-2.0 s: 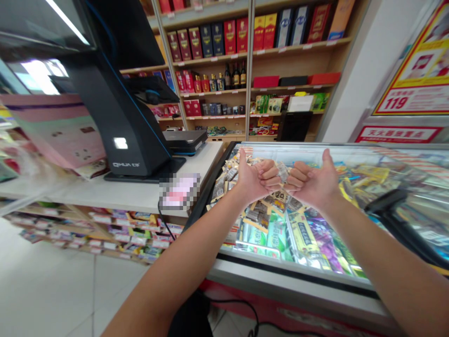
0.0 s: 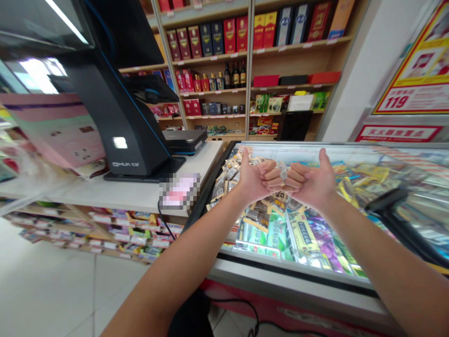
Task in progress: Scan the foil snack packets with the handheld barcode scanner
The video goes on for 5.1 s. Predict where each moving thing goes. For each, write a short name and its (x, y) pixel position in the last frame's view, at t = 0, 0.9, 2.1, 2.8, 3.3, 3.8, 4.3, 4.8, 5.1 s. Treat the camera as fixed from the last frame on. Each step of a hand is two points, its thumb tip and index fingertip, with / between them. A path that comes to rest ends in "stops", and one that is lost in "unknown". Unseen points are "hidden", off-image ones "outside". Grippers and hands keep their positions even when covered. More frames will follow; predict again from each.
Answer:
black and yellow barcode scanner: (396, 214) (396, 214) (396, 214) (360, 204) (282, 172) (309, 186) (313, 188) (304, 176) (303, 175)
left hand: (244, 147)/(257, 172) (243, 147)/(258, 171) (252, 142)/(265, 172) (300, 178)/(299, 183) (281, 167)/(283, 172) (310, 172)/(299, 197) (314, 177)/(301, 200) (299, 161)/(292, 180) (296, 159)/(293, 182)
right hand: (320, 147)/(309, 175) (319, 146)/(308, 175) (312, 143)/(302, 176) (339, 181)/(345, 167) (300, 159)/(303, 160) (307, 171)/(321, 165) (308, 171)/(319, 165) (330, 177)/(339, 165) (295, 206)/(283, 186)

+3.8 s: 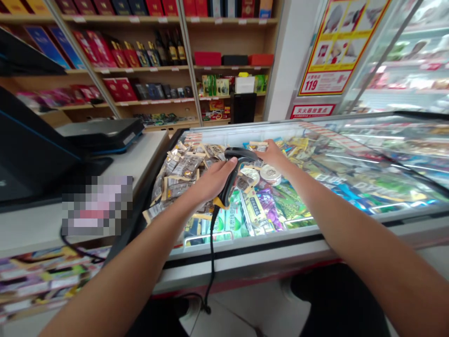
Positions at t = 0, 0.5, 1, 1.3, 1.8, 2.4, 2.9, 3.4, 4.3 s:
black and yellow barcode scanner: (232, 171) (236, 173) (224, 162) (222, 162) (231, 171) (233, 172) (229, 169) (226, 168) (225, 165)
foil snack packet: hidden hidden (243, 177) (241, 175) (260, 143) (259, 143) (291, 142) hidden hidden
left hand: (241, 155)/(237, 182) (245, 159)/(239, 184) (229, 145)/(229, 166) (226, 144)/(229, 168) (239, 153)/(239, 179) (240, 154)/(239, 178) (238, 150)/(237, 175) (238, 150)/(238, 175) (231, 150)/(231, 171)
right hand: (250, 153)/(260, 146) (250, 153)/(259, 146) (268, 155)/(274, 143) (241, 189)/(229, 172) (255, 150)/(260, 142) (255, 148)/(259, 140) (284, 149)/(293, 141) (271, 147)/(277, 140) (248, 165)/(245, 144)

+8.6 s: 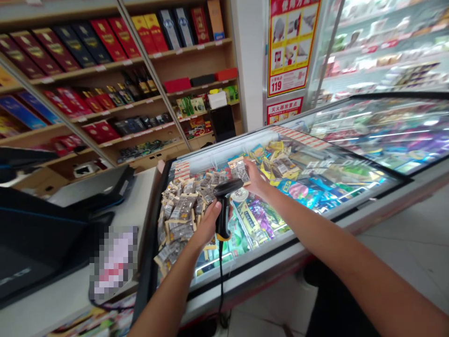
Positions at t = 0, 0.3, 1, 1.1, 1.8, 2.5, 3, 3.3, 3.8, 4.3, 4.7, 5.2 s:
black and yellow barcode scanner: (224, 205) (226, 205) (203, 199) (202, 199) (222, 207) (230, 208) (218, 203) (204, 200) (206, 203) (213, 210) (212, 208) (209, 206)
foil snack packet: hidden hidden hidden hidden (242, 170) (241, 169) (255, 163) hidden hidden hidden hidden hidden
foil snack packet: hidden hidden hidden hidden hidden hidden hidden (222, 196) (233, 182) (235, 180) (245, 172) hidden
left hand: (221, 201)/(229, 208) (223, 202)/(232, 209) (196, 198)/(207, 200) (196, 198)/(207, 201) (220, 201)/(224, 207) (227, 202)/(234, 208) (213, 197)/(220, 204) (197, 194)/(206, 198) (204, 196)/(210, 203) (214, 201)/(217, 209) (211, 201)/(214, 209) (209, 199)/(213, 208)
right hand: (241, 159)/(230, 162) (243, 157)/(229, 161) (228, 184)/(224, 177) (222, 190)/(219, 183) (242, 179)/(242, 176) (238, 173)/(243, 174) (257, 167)/(257, 162) (230, 184)/(232, 175) (232, 188)/(229, 171) (237, 186)/(231, 171) (249, 175)/(240, 164) (227, 209)/(225, 197)

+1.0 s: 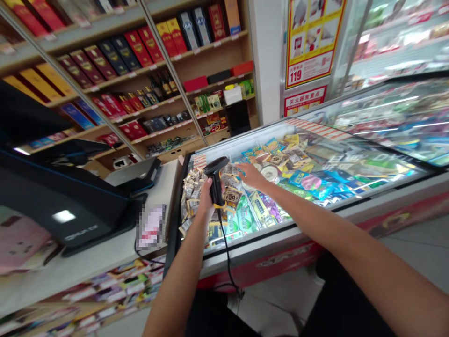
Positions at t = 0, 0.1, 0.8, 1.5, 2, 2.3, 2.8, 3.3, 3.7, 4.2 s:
black and yellow barcode scanner: (216, 180) (216, 179) (232, 187) (239, 189) (229, 185) (217, 182) (219, 184) (225, 191) (224, 189) (222, 187)
foil snack packet: hidden hidden (253, 159) (251, 158) (266, 153) hidden hidden hidden hidden hidden
foil snack packet: hidden hidden hidden hidden hidden (232, 180) (243, 167) (245, 166) (254, 159) hidden
left hand: (211, 178)/(220, 181) (210, 178)/(219, 182) (230, 181)/(234, 189) (236, 184)/(243, 190) (225, 179)/(231, 186) (212, 176)/(219, 181) (217, 178)/(222, 185) (225, 183)/(229, 191) (223, 182)/(226, 190) (221, 181)/(225, 190)
right hand: (239, 172)/(236, 166) (234, 176)/(231, 171) (252, 167)/(253, 165) (248, 162)/(254, 162) (267, 157)/(267, 152) (241, 172)/(243, 164) (243, 175)/(240, 160) (247, 174)/(242, 160) (259, 163)/(251, 154) (237, 193)/(236, 183)

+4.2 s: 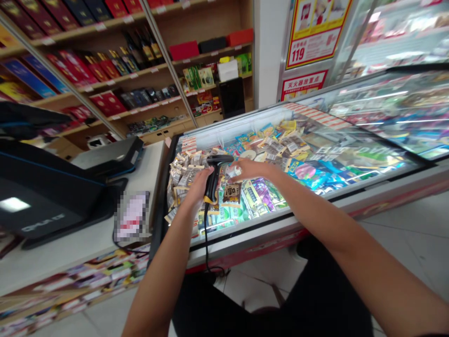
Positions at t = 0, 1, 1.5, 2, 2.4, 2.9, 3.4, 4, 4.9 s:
black and yellow barcode scanner: (213, 175) (223, 180) (218, 176) (215, 174) (205, 169) (203, 168) (211, 173) (206, 171) (206, 172)
foil snack packet: (233, 171) (258, 155) hidden hidden hidden hidden hidden hidden hidden
foil snack packet: hidden hidden hidden hidden hidden (226, 168) (236, 164) (265, 136) hidden
left hand: (213, 167)/(217, 177) (221, 171)/(234, 178) (217, 169)/(227, 174) (213, 167)/(222, 175) (199, 160)/(210, 169) (198, 160)/(208, 171) (208, 165)/(215, 175) (204, 162)/(210, 173) (204, 163)/(210, 173)
right hand: (230, 181)/(229, 170) (250, 141)/(257, 145) unknown

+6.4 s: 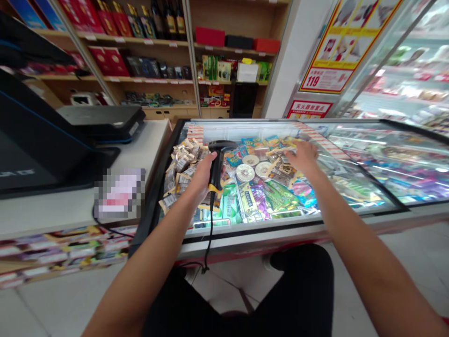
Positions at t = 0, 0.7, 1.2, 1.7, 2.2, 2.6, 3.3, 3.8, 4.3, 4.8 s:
black and yellow barcode scanner: (217, 163) (214, 161) (229, 171) (223, 165) (219, 163) (220, 164) (233, 176) (216, 159) (227, 174) (227, 173)
foil snack packet: hidden (239, 171) (264, 165) (294, 151) hidden hidden hidden hidden hidden hidden
foil snack packet: hidden hidden hidden hidden hidden (235, 165) (256, 150) hidden hidden hidden
foil snack packet: hidden hidden hidden hidden hidden hidden hidden (227, 173) (249, 152) (259, 148)
left hand: (216, 150)/(221, 162) (211, 150)/(219, 160) (226, 161)/(234, 172) (219, 156)/(229, 166) (215, 150)/(223, 162) (218, 153)/(225, 163) (237, 166)/(239, 179) (214, 148)/(220, 162) (231, 165)/(232, 181) (231, 163)/(232, 179)
right hand: (282, 152)/(285, 149) (239, 177)/(242, 170) (265, 169)/(270, 164) (297, 145)/(299, 148) (246, 164)/(246, 162) (236, 161)/(242, 162) (259, 150)/(262, 149) (233, 163)/(236, 161) (247, 156)/(252, 148) (263, 145)/(265, 139)

